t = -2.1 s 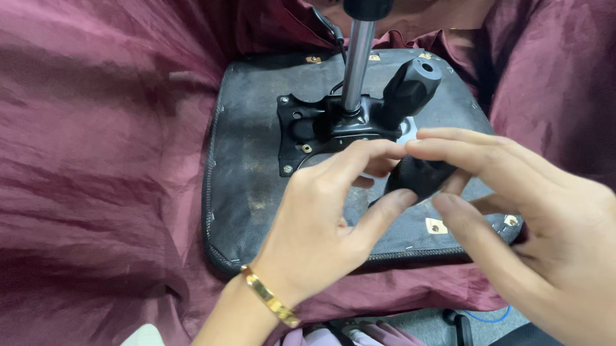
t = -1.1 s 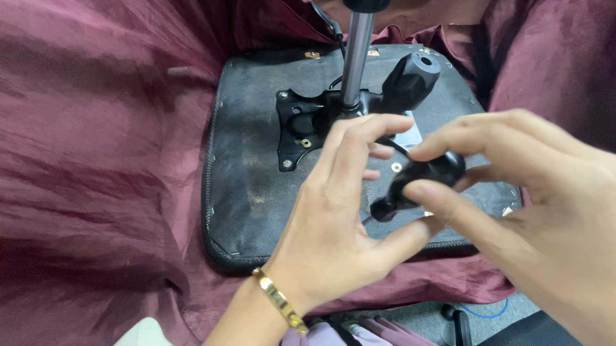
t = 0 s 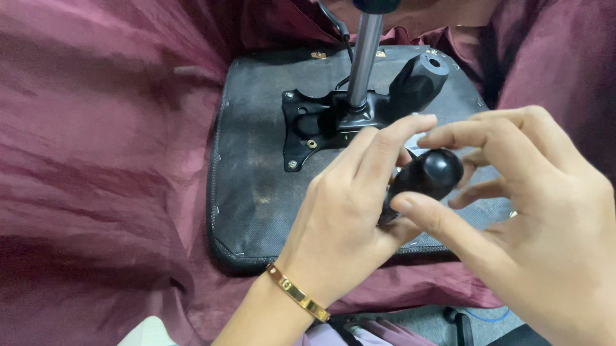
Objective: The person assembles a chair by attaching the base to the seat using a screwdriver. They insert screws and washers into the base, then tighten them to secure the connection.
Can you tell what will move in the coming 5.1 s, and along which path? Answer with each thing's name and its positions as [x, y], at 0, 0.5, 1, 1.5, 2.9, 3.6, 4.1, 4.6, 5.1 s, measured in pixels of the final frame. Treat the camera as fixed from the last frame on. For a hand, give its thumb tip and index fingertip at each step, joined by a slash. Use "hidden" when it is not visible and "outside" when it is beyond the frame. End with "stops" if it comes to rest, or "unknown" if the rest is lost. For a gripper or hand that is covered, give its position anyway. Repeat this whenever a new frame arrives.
black-handled screwdriver: [412, 187] [418, 192] [414, 184] [415, 180] [403, 184] [420, 195] [416, 193] [413, 174] [409, 168]
left hand: [418, 218]/[422, 115] [432, 219]/[421, 106] [426, 199]/[417, 105] [426, 202]/[434, 102] [417, 217]/[410, 102] [443, 234]/[437, 123] [434, 219]/[439, 118] [429, 195]/[426, 106] [423, 189]/[425, 111]
right hand: [413, 190]/[433, 137] [437, 187]/[434, 142] [433, 188]/[432, 132] [440, 193]/[432, 135] [434, 212]/[426, 154] [415, 199]/[438, 152] [414, 204]/[432, 145] [422, 180]/[436, 129] [424, 178]/[447, 130]

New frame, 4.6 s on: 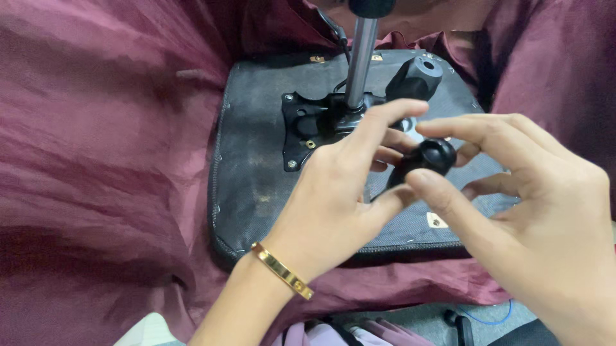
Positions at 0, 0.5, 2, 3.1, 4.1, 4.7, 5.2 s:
black-handled screwdriver: [409, 171] [405, 166] [404, 161] [410, 169] [390, 160] [386, 147] [396, 147]
left hand: [425, 192]/[421, 105] [419, 186]/[419, 110] [423, 207]/[408, 89] [408, 203]/[406, 90] [408, 175]/[402, 126] [395, 155]/[383, 108] [403, 161]/[397, 109]
right hand: [418, 177]/[430, 128] [419, 175]/[441, 129] [421, 155]/[434, 113] [411, 147]/[467, 123] [393, 141]/[415, 107] [399, 137]/[417, 101] [400, 142]/[420, 93]

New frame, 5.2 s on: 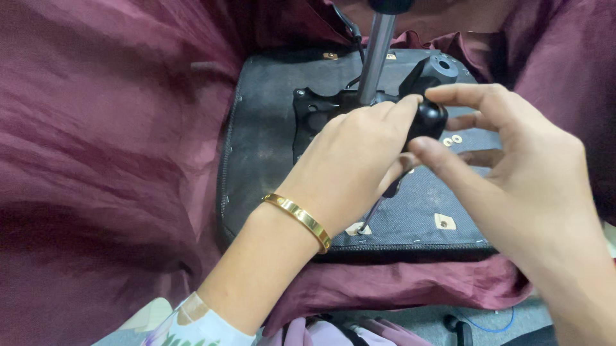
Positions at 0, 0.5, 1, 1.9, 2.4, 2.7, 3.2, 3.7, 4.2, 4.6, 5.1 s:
black-handled screwdriver: [408, 149] [407, 155] [399, 158] [396, 181] [397, 184] [407, 180] [397, 179] [391, 172] [396, 176] [394, 174] [398, 179]
left hand: [414, 163]/[410, 111] [420, 175]/[422, 102] [420, 174]/[431, 70] [402, 186]/[412, 128] [403, 199]/[406, 157] [405, 207]/[395, 163] [409, 190]/[409, 145] [394, 184]/[410, 135] [409, 195]/[406, 159] [407, 193]/[408, 156] [413, 208]/[409, 169]
right hand: [412, 144]/[435, 96] [403, 151]/[439, 103] [408, 155]/[416, 113] [399, 169]/[418, 128] [408, 178]/[407, 128] [392, 164]/[422, 124] [400, 161]/[412, 121] [411, 169]/[407, 129] [412, 168]/[410, 131] [409, 170]/[414, 127] [407, 169]/[409, 134]

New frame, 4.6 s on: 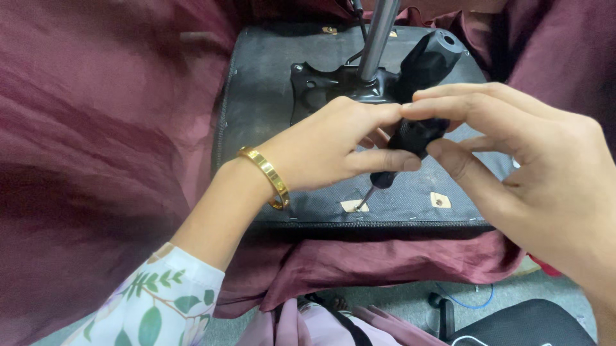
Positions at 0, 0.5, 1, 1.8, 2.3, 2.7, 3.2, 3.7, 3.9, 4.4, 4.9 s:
black-handled screwdriver: [404, 144] [408, 150] [410, 149] [407, 151] [414, 150] [412, 157] [528, 216] [579, 237] [594, 238] [602, 232] [603, 220]
left hand: [417, 165]/[418, 128] [422, 180]/[418, 141] [417, 181]/[409, 141] [406, 174]/[416, 130] [358, 139]/[395, 127] [320, 135]/[333, 125] [331, 185]/[325, 166] [437, 197]/[430, 190] [447, 201]/[437, 191] [446, 206]/[436, 197] [435, 196]/[440, 195]
right hand: [421, 139]/[430, 94] [420, 137]/[424, 101] [417, 132]/[444, 91] [413, 159]/[412, 103] [408, 144]/[445, 117] [400, 150]/[456, 130] [583, 195]/[582, 211] outside outside outside outside

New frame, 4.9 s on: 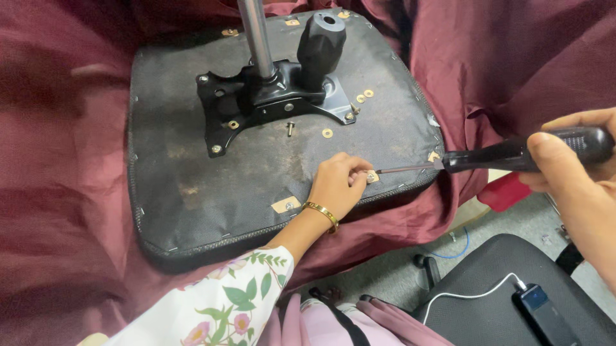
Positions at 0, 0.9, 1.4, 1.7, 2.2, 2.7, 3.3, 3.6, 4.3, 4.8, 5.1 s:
black-handled screwdriver: [496, 157] [462, 156] [454, 154] [428, 135] [405, 127] [410, 119] [401, 116] [413, 117] [413, 124] [423, 123] [419, 122]
left hand: [364, 172]/[369, 169] [365, 175]/[371, 173] [364, 176]/[370, 173] [368, 183]/[370, 175] [374, 180]/[370, 174] stops
right hand: [543, 140]/[555, 131] [477, 144]/[496, 130] [462, 137]/[486, 119] [422, 121]/[455, 104] [411, 111]/[434, 85] [419, 96]/[425, 40] [407, 97]/[398, 51] [419, 98]/[430, 66] [409, 83]/[436, 77] [425, 106]/[472, 90] [424, 114]/[448, 77]

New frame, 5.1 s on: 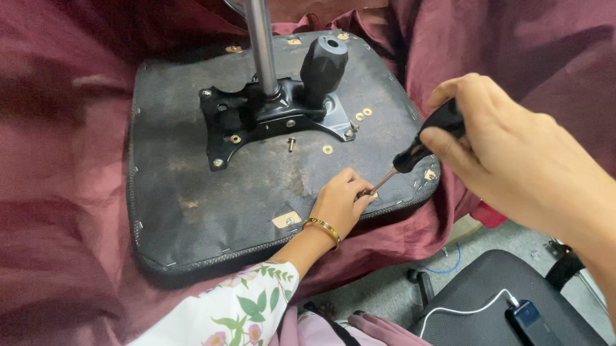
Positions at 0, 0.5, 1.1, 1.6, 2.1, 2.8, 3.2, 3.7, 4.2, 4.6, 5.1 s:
black-handled screwdriver: [424, 143] [428, 146] [425, 148] [434, 145] [429, 141] [428, 155] [425, 154] [425, 166] [400, 147] [412, 140] [416, 148]
right hand: [430, 136]/[451, 102] [427, 133]/[479, 115] [429, 125]/[461, 113] [444, 126]/[473, 118] [435, 125]/[463, 110] [433, 125]/[464, 124] [442, 156]/[439, 125] [430, 155]/[425, 117] [403, 154]/[401, 121] [407, 108]/[442, 104] [408, 121]/[461, 119]

